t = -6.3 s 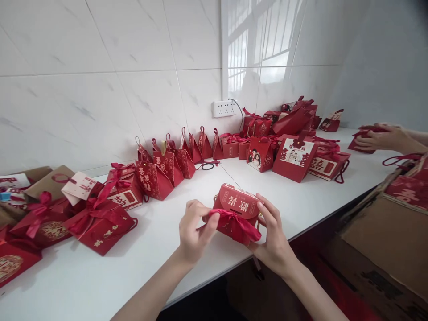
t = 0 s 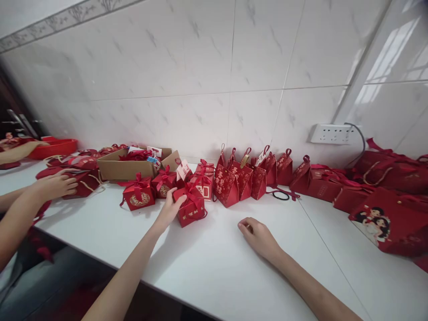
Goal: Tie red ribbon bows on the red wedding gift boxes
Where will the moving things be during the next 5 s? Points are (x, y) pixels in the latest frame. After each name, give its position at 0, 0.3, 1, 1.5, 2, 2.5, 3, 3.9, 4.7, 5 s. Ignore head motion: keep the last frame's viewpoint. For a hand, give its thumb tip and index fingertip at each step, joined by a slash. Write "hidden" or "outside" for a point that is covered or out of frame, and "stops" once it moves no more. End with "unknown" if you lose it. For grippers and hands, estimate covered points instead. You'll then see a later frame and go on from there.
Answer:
red gift box with gold emblem, ribbon and cord handle: (190, 206) (242, 225) (249, 212) (257, 226) (255, 226) (256, 227) (258, 225) (262, 231) (267, 235) (269, 237)
left hand: (184, 192)/(180, 188) (239, 216)/(236, 198) (242, 203)/(234, 190) (263, 238)/(275, 231) (239, 198)/(238, 202) (205, 183)/(202, 185) (252, 213)/(250, 207) (234, 202)/(218, 207) (237, 167)/(238, 173) (266, 171)/(273, 157)
right hand: (242, 222)/(240, 228) (264, 209)/(256, 203) (269, 206)/(269, 214) (270, 206)/(278, 221) (284, 199)/(285, 213) (333, 202)/(338, 212) (289, 206)/(288, 212) (297, 233)/(303, 239) (309, 170)/(302, 180) (287, 172)/(276, 168)

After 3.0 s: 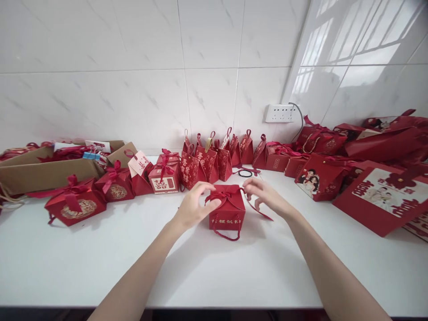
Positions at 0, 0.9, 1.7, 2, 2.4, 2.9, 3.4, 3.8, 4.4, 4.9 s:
red gift box with gold emblem, ribbon and cord handle: (227, 209) (230, 213) (230, 217) stops
left hand: (216, 198)/(215, 193) (198, 191)/(182, 200) (190, 151)/(193, 158) (218, 150)/(225, 135) (225, 145)/(230, 124) (181, 177)/(169, 195) (219, 205)/(217, 213) (214, 208)/(202, 214) (205, 208)/(192, 212) (211, 198)/(202, 202)
right hand: (248, 184)/(249, 190) (257, 207)/(262, 211) (260, 145)/(254, 155) (239, 148)/(231, 147) (243, 150)/(245, 145) (289, 158)/(272, 183) (241, 200)/(243, 213) (248, 199)/(257, 208) (254, 205)/(265, 210) (235, 196)/(240, 204)

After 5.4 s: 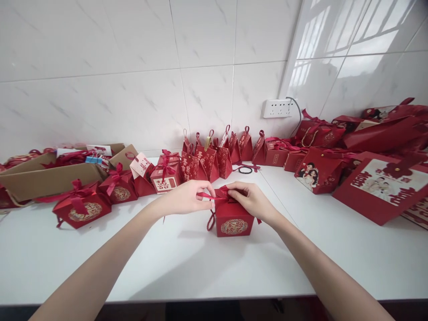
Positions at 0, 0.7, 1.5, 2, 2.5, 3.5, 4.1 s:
left hand: (216, 202)/(213, 199) (233, 191)/(226, 199) (223, 193)/(225, 192) (232, 191)/(234, 198) (229, 188)/(232, 199) (226, 187)/(229, 197) (224, 193)/(225, 200)
right hand: (228, 191)/(224, 193) (229, 194)/(224, 196) (230, 190)/(229, 192) (232, 189)/(232, 193) (236, 187)/(235, 192) (238, 191)/(234, 197) (252, 191)/(247, 200)

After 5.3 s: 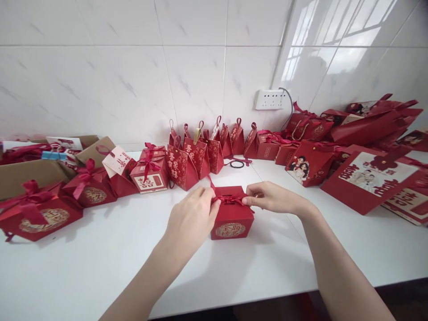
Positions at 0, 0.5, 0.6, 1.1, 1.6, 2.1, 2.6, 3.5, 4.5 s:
left hand: (213, 199)/(211, 203) (219, 197)/(216, 199) (219, 195)/(217, 198) (218, 197)/(217, 202) (221, 202)/(217, 210) (223, 203)/(226, 201) (221, 202)/(218, 202) (217, 197)/(206, 209) (221, 195)/(225, 198)
right hand: (241, 199)/(255, 207) (240, 184)/(243, 189) (239, 180)/(241, 183) (214, 175)/(219, 187) (223, 171)/(227, 178) (240, 204)/(241, 207) (236, 205)/(232, 199) (245, 193)/(252, 188) (248, 192)/(244, 199)

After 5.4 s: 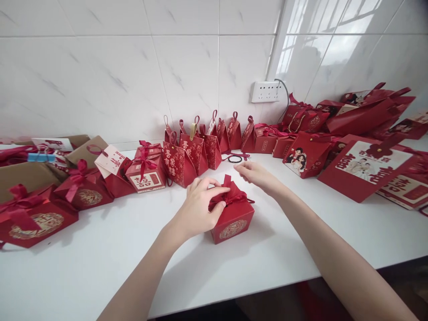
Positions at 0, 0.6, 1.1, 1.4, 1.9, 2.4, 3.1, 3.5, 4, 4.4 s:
red gift box with gold emblem, ribbon and cord handle: (230, 216) (229, 214) (230, 214) (231, 216) (233, 215) (229, 201) (225, 203) (230, 203) stops
left hand: (220, 201)/(230, 191) (215, 203)/(198, 211) (211, 194)/(198, 210) (210, 199)/(195, 212) (214, 202)/(200, 210) (207, 187)/(202, 176) (212, 182)/(206, 193) (215, 184)/(205, 197) stops
right hand: (231, 168)/(240, 177) (237, 187)/(254, 203) (241, 187)/(252, 202) (243, 188)/(253, 202) (247, 186)/(256, 201) (260, 168)/(255, 191) (240, 174)/(246, 192) (245, 180)/(254, 194) (253, 178)/(255, 187) (247, 216)/(239, 171)

